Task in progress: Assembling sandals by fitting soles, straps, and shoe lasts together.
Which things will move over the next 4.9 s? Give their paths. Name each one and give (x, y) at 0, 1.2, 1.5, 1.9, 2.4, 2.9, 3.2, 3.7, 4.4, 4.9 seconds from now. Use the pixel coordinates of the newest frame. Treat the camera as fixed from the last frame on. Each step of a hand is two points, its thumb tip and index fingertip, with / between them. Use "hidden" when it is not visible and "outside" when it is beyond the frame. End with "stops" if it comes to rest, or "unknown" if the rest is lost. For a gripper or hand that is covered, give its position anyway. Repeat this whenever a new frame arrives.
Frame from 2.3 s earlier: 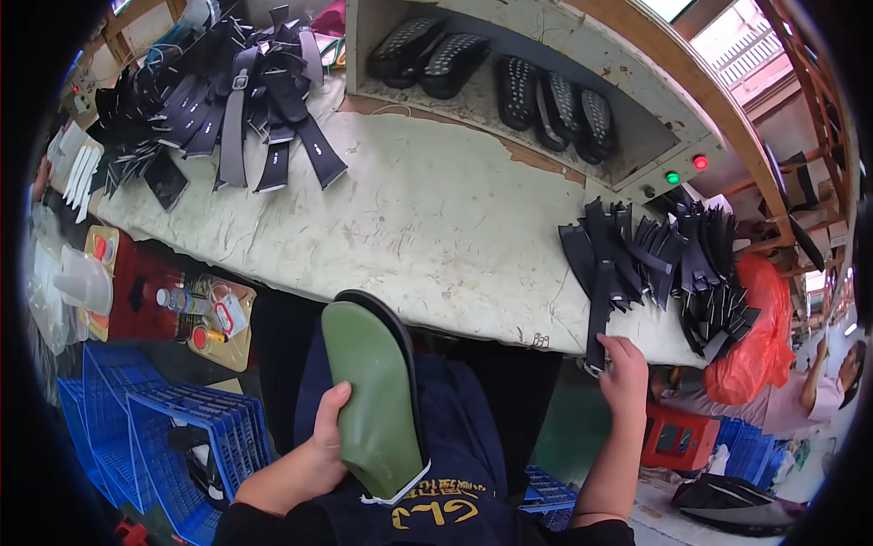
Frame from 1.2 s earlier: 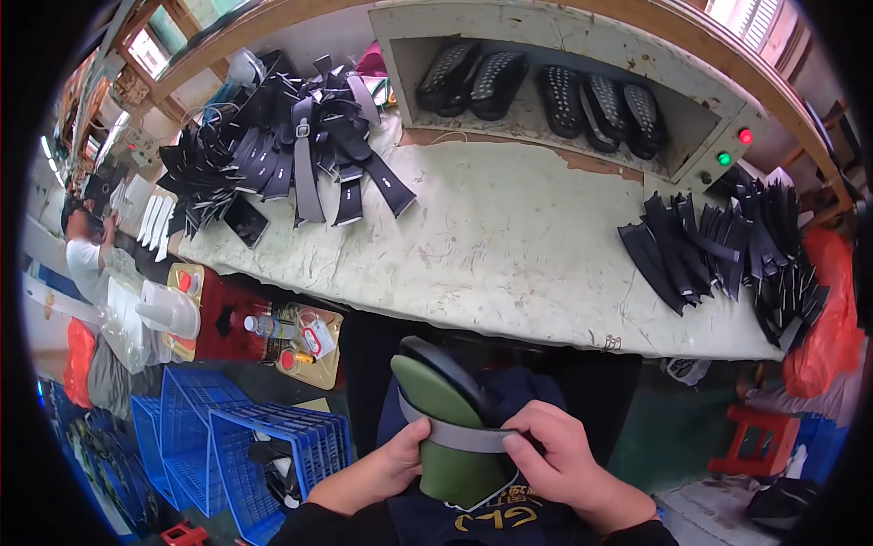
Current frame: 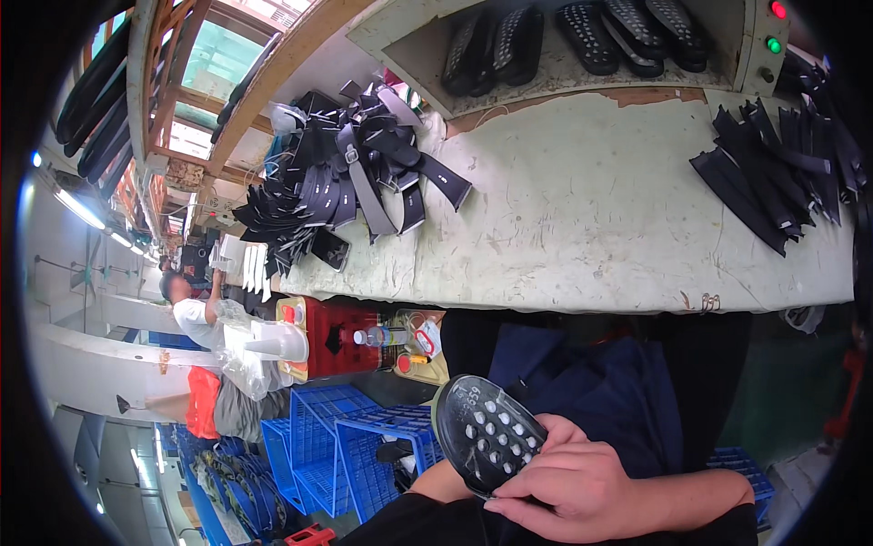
green shoe last with black sole: (491, 437) (501, 429) (501, 433) (503, 436) (511, 442) (533, 430) (542, 434) (616, 431) (653, 441) (661, 447)
plain grey strap: (488, 498) (512, 489) (512, 493) (514, 496) (521, 503) (536, 471) (541, 458) (589, 415) (650, 427) (665, 458)
left hand: (526, 443)/(536, 454) (569, 454)/(550, 447) (552, 455)/(545, 448) (559, 458)/(547, 451) (580, 445)/(581, 443) (548, 408)/(585, 357) (521, 387)/(571, 360) (611, 398)/(648, 400) (658, 434)/(642, 432) (661, 472)/(632, 466)
right hand: (502, 504)/(513, 493) (523, 484)/(528, 479) (525, 489)/(533, 486) (526, 491)/(540, 489) (528, 486)/(577, 471) (513, 429)/(528, 363) (531, 419)/(518, 329) (589, 346)/(594, 308) (657, 332)/(670, 334) (683, 356)/(698, 364)

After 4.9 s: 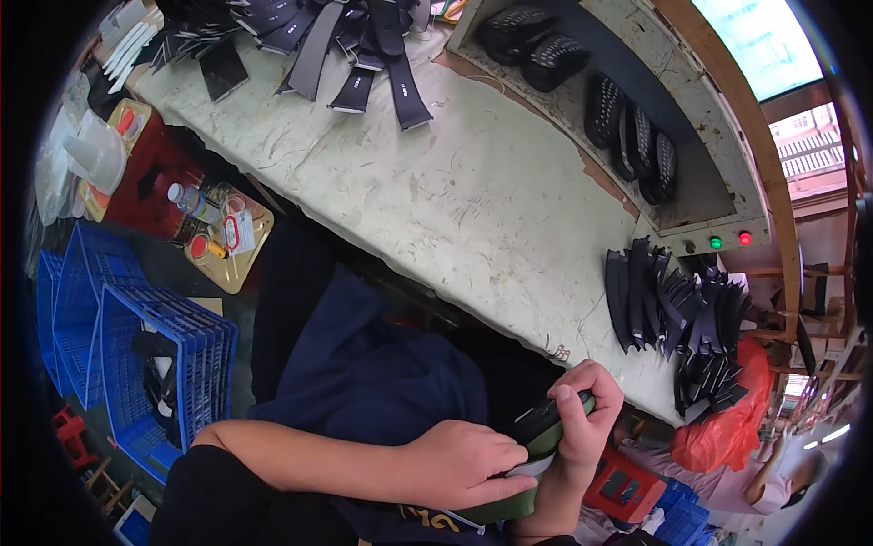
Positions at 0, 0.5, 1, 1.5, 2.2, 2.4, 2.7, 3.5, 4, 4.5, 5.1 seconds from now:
green shoe last with black sole: (525, 457) (526, 447) (518, 453) (507, 456) (512, 458) (516, 456) (518, 457) (524, 456) (517, 478) (517, 473) (513, 468)
plain grey strap: (529, 467) (539, 479) (526, 470) (523, 488) (526, 480) (524, 476) (526, 477) (530, 495) (516, 522) (540, 492) (535, 484)
left hand: (527, 479)/(491, 468) (524, 494)/(494, 482) (500, 466)/(474, 453) (482, 450)/(455, 442) (513, 494)/(476, 479) (511, 478)/(475, 459) (515, 482)/(484, 465) (520, 491)/(487, 476) (512, 517)/(544, 438) (486, 461)/(507, 400) (471, 442)/(469, 439)
right hand: (561, 389)/(568, 400) (557, 434)/(560, 428) (548, 441)/(548, 437) (540, 414)/(545, 415) (549, 438)/(549, 433) (549, 445)/(548, 438) (550, 449)/(550, 440) (556, 469)/(557, 459) (547, 520)/(554, 502) (584, 479)/(578, 468) (578, 462)/(571, 453)

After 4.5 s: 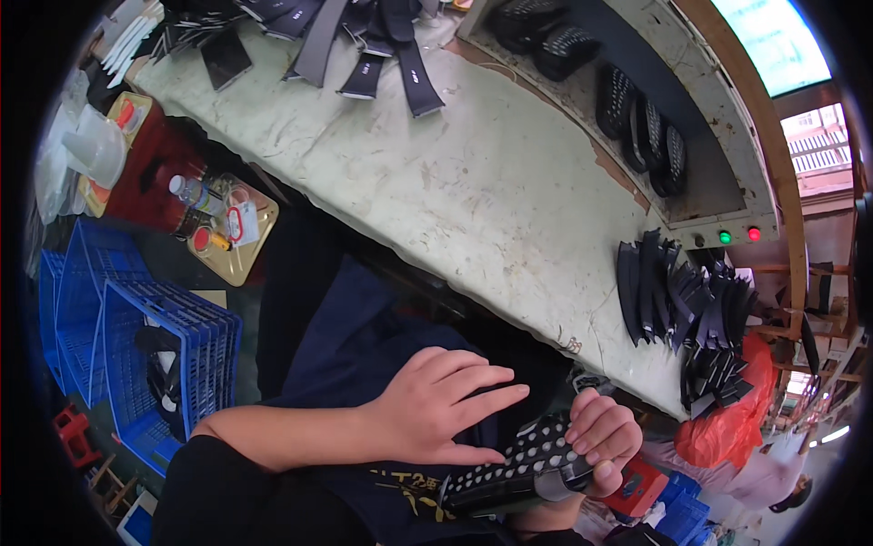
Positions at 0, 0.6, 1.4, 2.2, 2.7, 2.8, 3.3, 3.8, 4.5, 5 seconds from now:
green shoe last with black sole: (529, 467) (525, 463) (516, 461) (520, 458) (516, 453) (515, 456) (479, 393) (411, 349) (432, 377) (390, 422)
plain grey strap: (552, 486) (548, 478) (543, 478) (543, 477) (530, 489) (528, 499) (491, 355) (426, 318) (455, 336) (422, 334)
grey strap with buckle: (417, 78) (417, 78) (417, 78) (417, 78) (417, 78) (417, 78) (417, 78) (452, 64) (623, 461) (413, 440)
left hand: (497, 455)/(519, 393) (482, 436)/(480, 433) (464, 454)/(464, 456) (533, 464)/(540, 414) (537, 471)/(541, 433) (532, 483)/(541, 442) (478, 403)/(495, 364) (359, 354)/(421, 317) (420, 394)/(446, 350) (395, 407)/(415, 372)
right hand: (598, 472)/(591, 461) (591, 455)/(584, 446) (581, 453)/(576, 445) (584, 451)/(575, 443) (570, 468)/(567, 456) (571, 478)/(565, 467) (470, 261)/(494, 253) (483, 96)/(491, 85) (601, 382)/(579, 354) (361, 327)/(372, 276)

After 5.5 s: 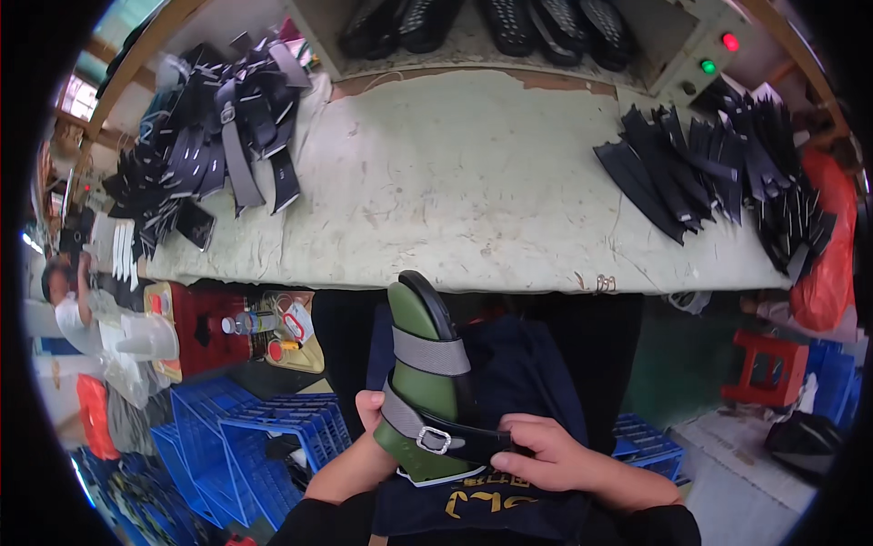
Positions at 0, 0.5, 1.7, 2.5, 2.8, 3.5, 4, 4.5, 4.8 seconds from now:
green shoe last with black sole: (430, 382) (428, 383) (419, 386) (421, 390) (417, 402) (413, 398) (405, 408) stops
plain grey strap: (430, 354) (418, 380) (400, 397) (408, 412) (409, 433) (395, 393) (382, 421) (394, 419) (397, 418)
grey strap with buckle: (436, 437) (424, 454) (419, 466) (429, 474) (432, 484) (426, 467) (417, 482) (425, 481) (428, 479)
left hand: (380, 393)/(440, 351) (384, 366)/(458, 346) (414, 379)/(460, 359) (413, 388)/(464, 364) (415, 416)/(455, 371) (410, 396)/(442, 362) (407, 414)/(431, 373) stops
right hand: (496, 462)/(502, 458) (471, 473)/(490, 475) (461, 478)/(477, 472) (471, 467)/(484, 473) (467, 473)/(488, 483) (476, 476)/(479, 477) (466, 488)/(487, 465) (472, 477)/(470, 465) (477, 467)/(474, 456)

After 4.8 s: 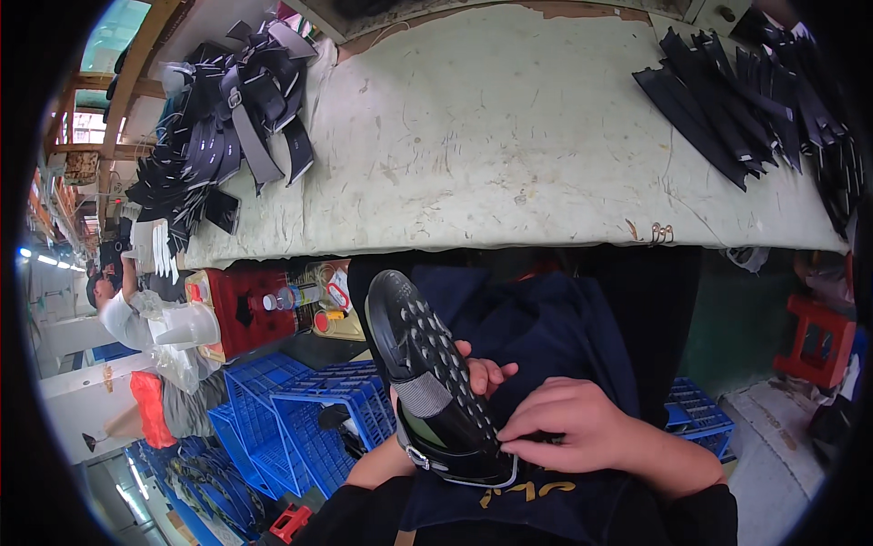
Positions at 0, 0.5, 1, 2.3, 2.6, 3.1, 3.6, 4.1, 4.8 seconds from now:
green shoe last with black sole: (432, 379) (434, 377) (434, 379) (557, 367) (524, 360) (496, 369) (501, 350) (499, 344) (512, 361)
plain grey strap: (423, 394) (429, 389) (420, 387) (578, 322) (522, 313) (507, 378) (536, 309) (526, 291) (555, 341)
grey strap with buckle: (453, 461) (455, 459) (450, 458) (558, 481) (541, 454) (516, 453) (530, 416) (540, 424) (526, 449)
left hand: (436, 397)/(463, 342) (397, 374)/(466, 340) (391, 382)/(458, 339) (517, 336)/(529, 281) (493, 334)/(565, 330) (458, 437)/(518, 345) (515, 404)/(520, 330) (515, 382)/(514, 314) (526, 417)/(504, 325)
right hand: (507, 451)/(504, 439) (514, 452)/(521, 451) (588, 370)/(576, 353) (603, 390)/(549, 341) (557, 387)/(592, 341) (535, 453)/(568, 449) (519, 430)/(550, 421) (545, 428)/(570, 431) (535, 468)/(551, 474)

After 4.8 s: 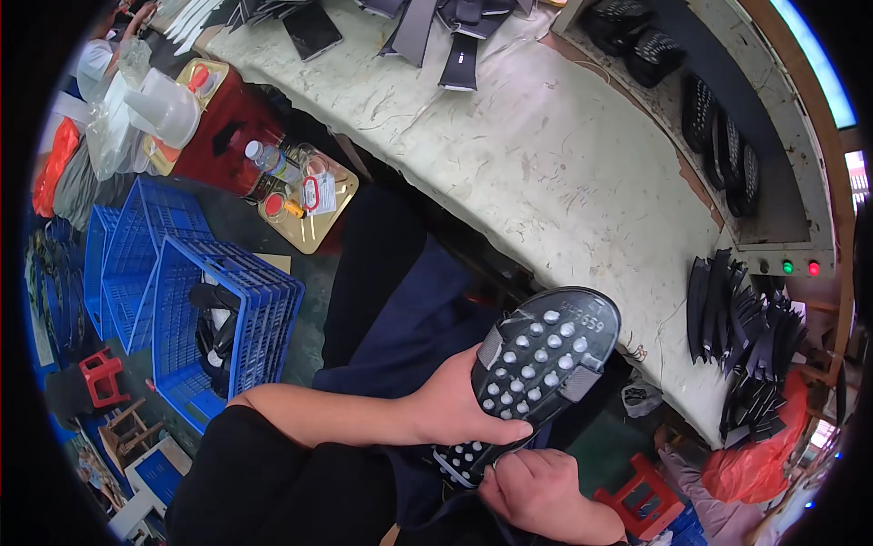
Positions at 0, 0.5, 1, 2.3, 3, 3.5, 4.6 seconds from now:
green shoe last with black sole: (532, 379) (531, 362) (505, 353) (504, 359) (508, 365) (513, 363) (462, 319)
plain grey strap: (580, 382) (576, 353) (552, 321) (551, 324) (557, 334) (559, 328) (435, 257)
grey strap with buckle: (502, 455) (506, 438) (510, 422) (505, 422) (509, 429) (517, 425) (467, 336)
left hand: (530, 429)/(531, 347) (527, 408)/(517, 342) (517, 387)/(509, 329) (513, 411)/(510, 342) (505, 414)/(503, 338) (482, 359)/(499, 333) (399, 270)/(477, 274)
right hand: (488, 473)/(510, 482) (496, 434)/(515, 448) (493, 454)/(527, 455) (507, 426)/(531, 359) (492, 441)/(524, 363) (500, 443)/(522, 365) (480, 434)/(499, 388)

